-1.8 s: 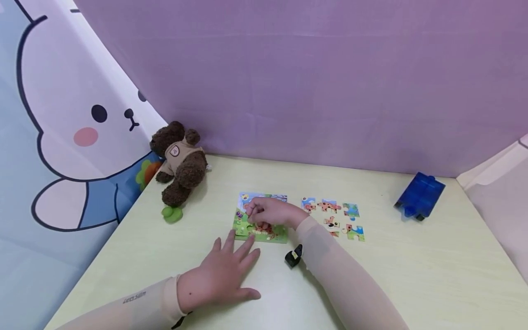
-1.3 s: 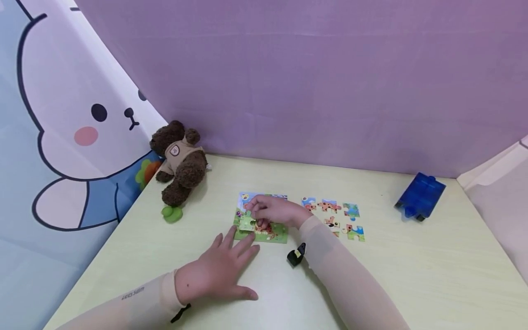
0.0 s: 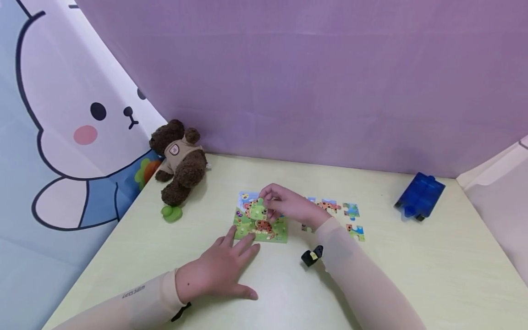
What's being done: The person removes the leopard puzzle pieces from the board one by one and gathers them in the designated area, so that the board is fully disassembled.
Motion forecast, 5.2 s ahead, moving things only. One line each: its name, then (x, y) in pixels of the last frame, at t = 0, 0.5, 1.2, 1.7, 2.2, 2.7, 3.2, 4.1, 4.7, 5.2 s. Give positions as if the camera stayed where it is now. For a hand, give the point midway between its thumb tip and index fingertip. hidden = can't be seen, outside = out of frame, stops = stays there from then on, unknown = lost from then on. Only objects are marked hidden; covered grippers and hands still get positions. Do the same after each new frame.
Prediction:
green grass corner puzzle piece: (258, 211) (288, 201) (308, 231) (309, 245) stops
left hand: (257, 270) (257, 270) (257, 271) (257, 271) (258, 271) (257, 271) (255, 270) (255, 264) (241, 232) (237, 224)
right hand: (260, 201) (291, 192) (310, 221) (311, 235) (308, 234) (301, 229) (264, 218) (257, 220) (257, 226) (256, 227)

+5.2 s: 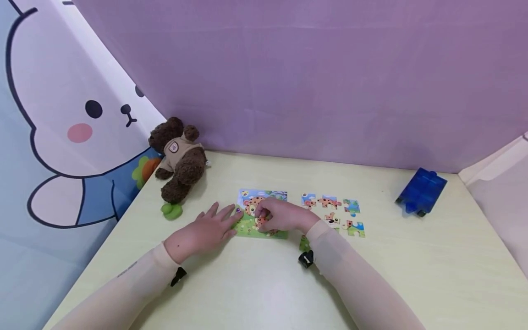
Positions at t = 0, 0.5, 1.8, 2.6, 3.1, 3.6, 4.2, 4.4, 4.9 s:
leopard body puzzle piece: (262, 226) (263, 226) (261, 226) (261, 222) (267, 212) (293, 208) (331, 234) (334, 242) (335, 248)
right hand: (256, 225) (256, 225) (255, 220) (256, 216) (265, 204) (291, 201) (328, 227) (332, 235) (331, 242)

